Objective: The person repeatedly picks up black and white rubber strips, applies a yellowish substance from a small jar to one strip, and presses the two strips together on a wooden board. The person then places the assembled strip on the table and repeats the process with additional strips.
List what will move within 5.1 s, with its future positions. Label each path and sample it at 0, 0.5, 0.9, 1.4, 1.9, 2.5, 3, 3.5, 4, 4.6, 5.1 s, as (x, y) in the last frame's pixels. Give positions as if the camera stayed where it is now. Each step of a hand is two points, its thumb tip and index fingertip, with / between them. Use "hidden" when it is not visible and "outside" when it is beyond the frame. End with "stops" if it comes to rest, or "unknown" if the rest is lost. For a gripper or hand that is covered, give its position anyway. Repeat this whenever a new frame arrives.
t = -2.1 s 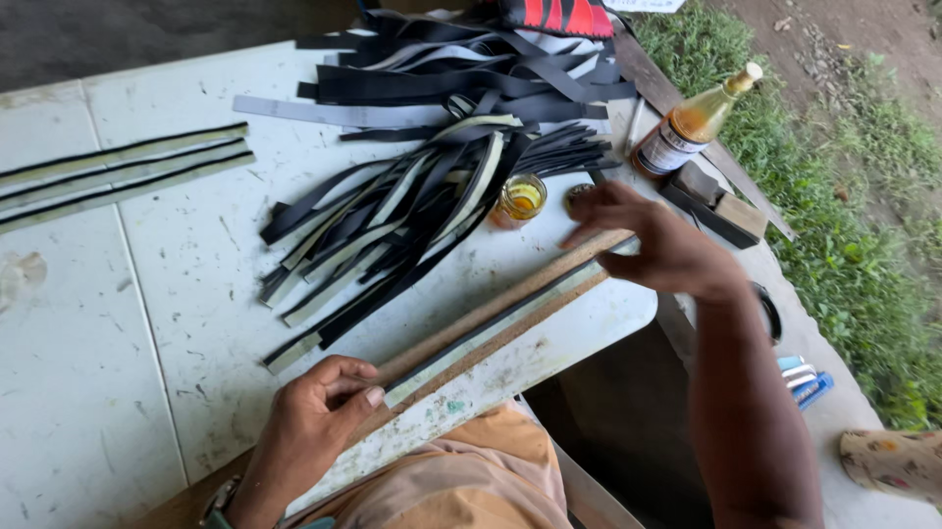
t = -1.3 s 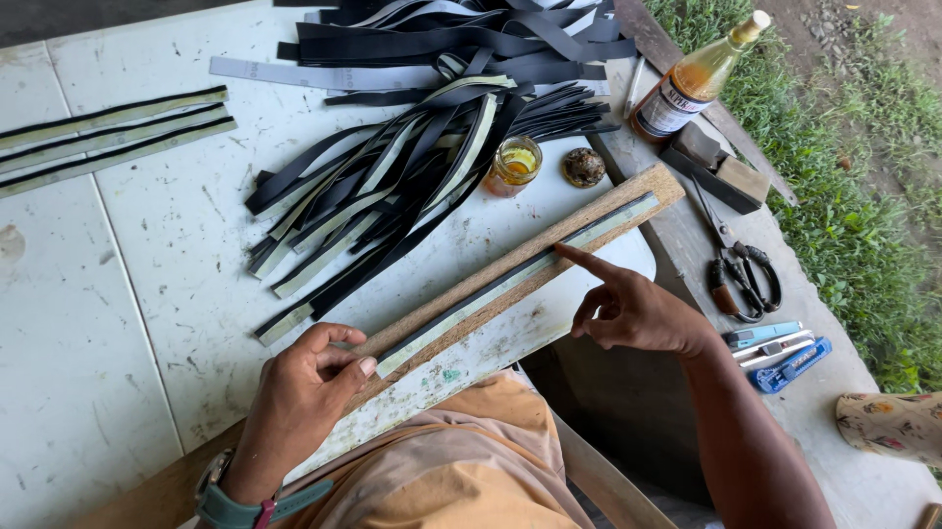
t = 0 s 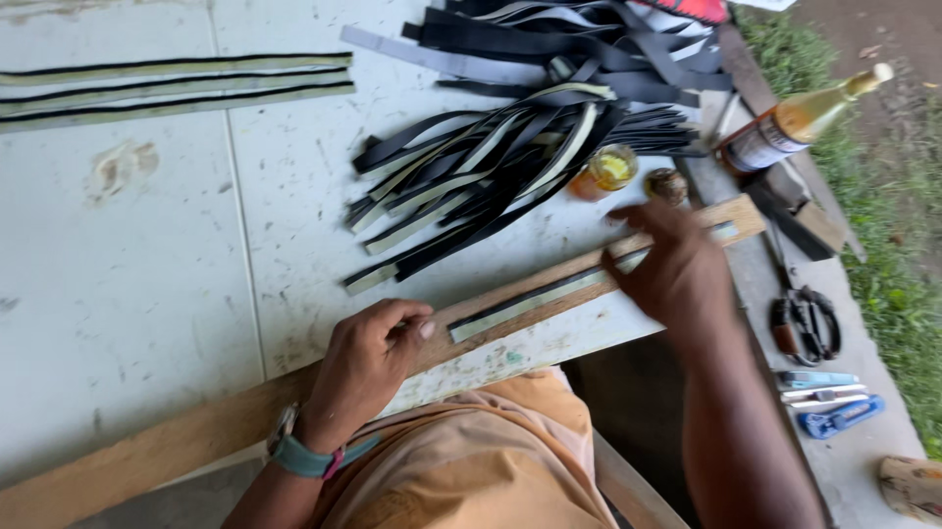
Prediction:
left hand: (431, 324)/(427, 309) (433, 333)/(422, 311) (456, 356)/(436, 309) (446, 337)/(431, 294) (446, 339)/(428, 298) (462, 366)/(458, 346) (443, 359)/(447, 342) (442, 361)/(448, 338) (445, 367)/(448, 342) (442, 344)/(431, 326) (440, 350)/(436, 325)
right hand: (597, 246)/(608, 205) (618, 194)/(620, 167) (645, 337)/(657, 242) (586, 372)/(581, 266) (592, 338)/(582, 266) (658, 205)/(628, 165) (653, 191)/(607, 178) (606, 379)/(576, 273) (529, 396)/(487, 295) (530, 376)/(507, 283) (545, 365)/(523, 312)

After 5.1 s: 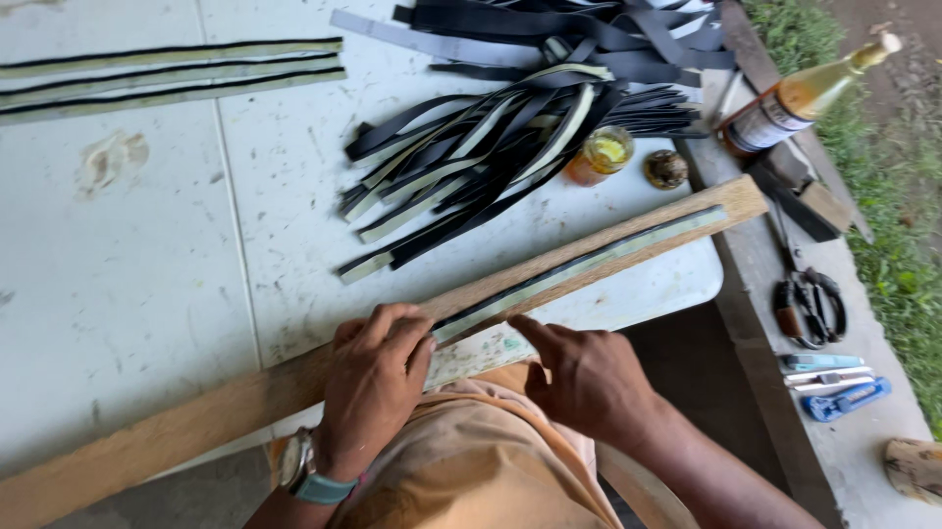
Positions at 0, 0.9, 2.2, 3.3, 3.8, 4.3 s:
black and pale-green rubber strip: (577, 266) (636, 267) (180, 25) (167, 21) stops
black and pale-green rubber strip: hidden hidden hidden hidden (418, 132) (497, 291)
left hand: (431, 344)/(426, 318) (473, 335)/(463, 293) (7, 14)/outside (57, 15)/(65, 19) (435, 115)/(437, 121) (419, 306)/(429, 294)
right hand: (539, 358)/(515, 303) (560, 315)/(525, 217) (347, 30)/outside (429, 103)/(389, 34) (445, 108)/outside (589, 298)/(548, 236)

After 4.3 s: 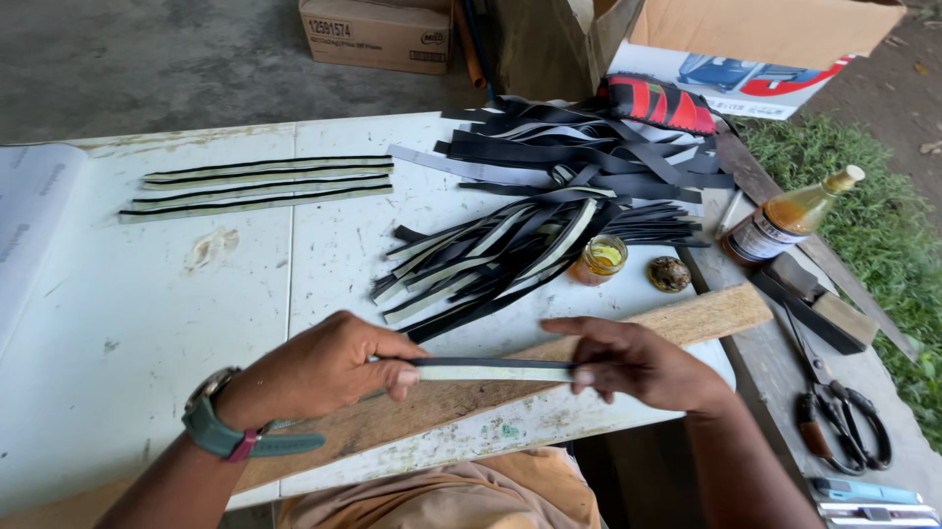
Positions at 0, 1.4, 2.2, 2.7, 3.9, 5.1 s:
black and pale-green rubber strip: (493, 369) (597, 329) (584, 330) stops
left hand: (422, 375)/(435, 367) (462, 382)/(462, 374) (453, 385)/(448, 369) (455, 380)/(445, 365) (448, 383)/(443, 366) (445, 382)/(444, 381)
right hand: (577, 382)/(543, 325) (669, 268)/(640, 232) (652, 274)/(609, 254) (724, 340)/(728, 277) (657, 374)/(655, 293) (642, 263)/(605, 243)

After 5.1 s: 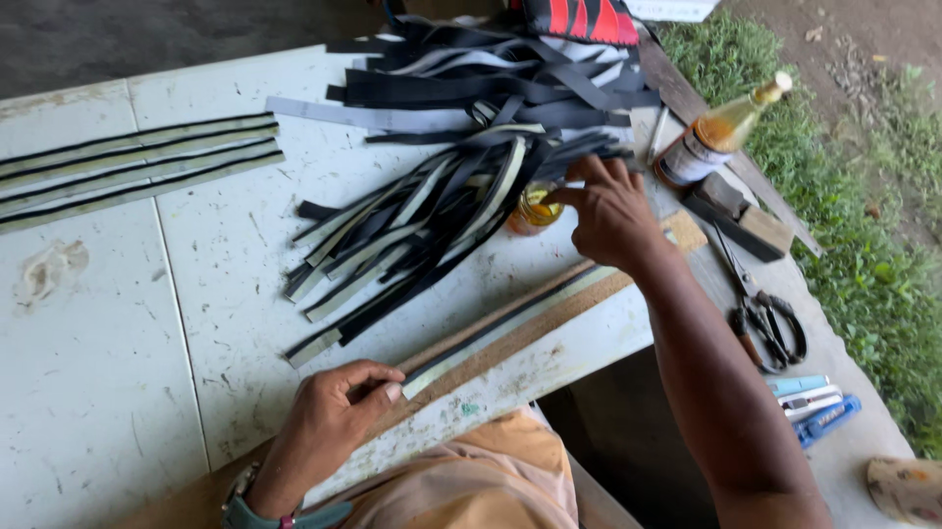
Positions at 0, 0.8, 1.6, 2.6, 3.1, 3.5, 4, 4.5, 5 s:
black and pale-green rubber strip: (537, 306) (539, 305) (532, 304) (514, 311) (533, 300) (522, 305) (516, 309) (515, 302) (538, 306)
left hand: (399, 387)/(397, 383) (404, 384)/(402, 366) (400, 388)/(398, 370) (395, 397)/(381, 368) (381, 377)/(371, 354) (376, 371)/(367, 349) (377, 372)/(371, 353) (385, 383)/(382, 361) (398, 388)/(394, 371)
right hand: (589, 222)/(548, 203) (602, 383)/(569, 276) (508, 424)/(479, 317) (550, 232)/(546, 209) (542, 396)/(534, 296) (483, 432)/(462, 320) (444, 445)/(416, 360) (512, 371)/(483, 315) (477, 411)/(455, 360)

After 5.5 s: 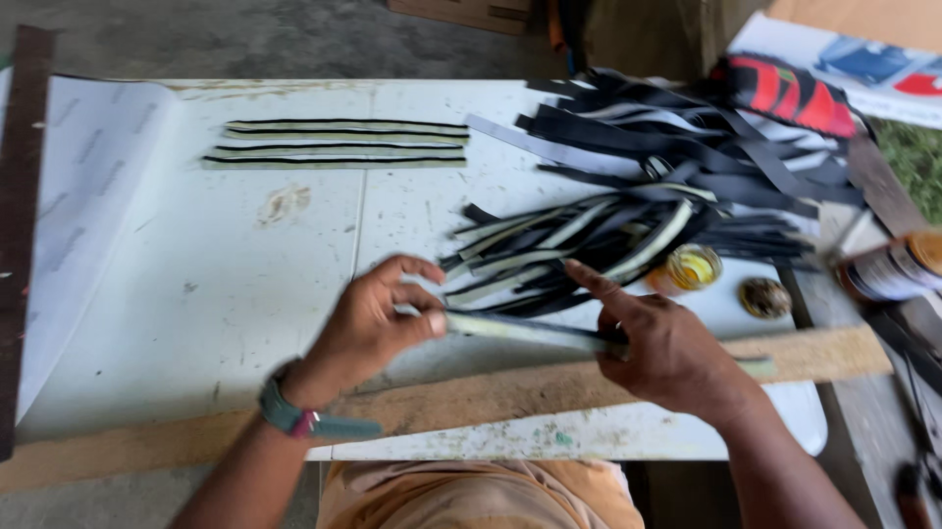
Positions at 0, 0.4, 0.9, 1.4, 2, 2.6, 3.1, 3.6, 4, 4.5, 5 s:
black and pale-green rubber strip: (589, 339) (448, 164) (368, 107) (373, 101) (363, 61) outside outside outside (446, 32) (377, 89) (351, 98)
left hand: (440, 326)/(442, 285) (303, 147)/(299, 120) (278, 84)/(267, 69) (276, 64)/(271, 47) outside outside outside outside unknown
right hand: (596, 352)/(572, 253) (559, 202)/(543, 118) (505, 114)/(504, 73) (481, 134)/(465, 76) (487, 149)/(460, 83) (479, 144)/(465, 73) (464, 155)/(469, 86) (462, 161)/(443, 106) (468, 161)/(447, 110) (466, 141)/(466, 102) (463, 131)/(464, 92)

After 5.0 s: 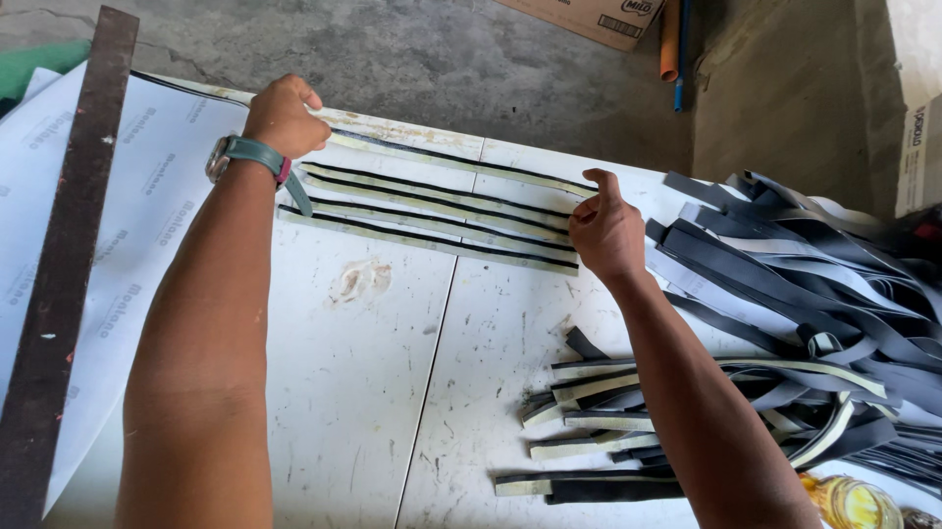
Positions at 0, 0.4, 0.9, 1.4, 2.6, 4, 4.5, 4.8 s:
black and pale-green rubber strip: (453, 160) (453, 166) (447, 163) (442, 176) (455, 167) stops
black and pale-green rubber strip: hidden hidden hidden hidden hidden (753, 434) (842, 446) outside
left hand: (322, 134)/(313, 107) (316, 137)/(306, 115) (309, 131)/(295, 113) (297, 147)/(283, 127) (284, 171)/(264, 163) (762, 460)/(748, 435) (844, 434)/(831, 415) (901, 432)/(917, 408)
right hand: (578, 220)/(590, 176) (596, 218)/(599, 175) (600, 225)/(610, 148) (596, 232)/(608, 145) (638, 204)/(661, 158) outside (896, 475)/(930, 388) outside

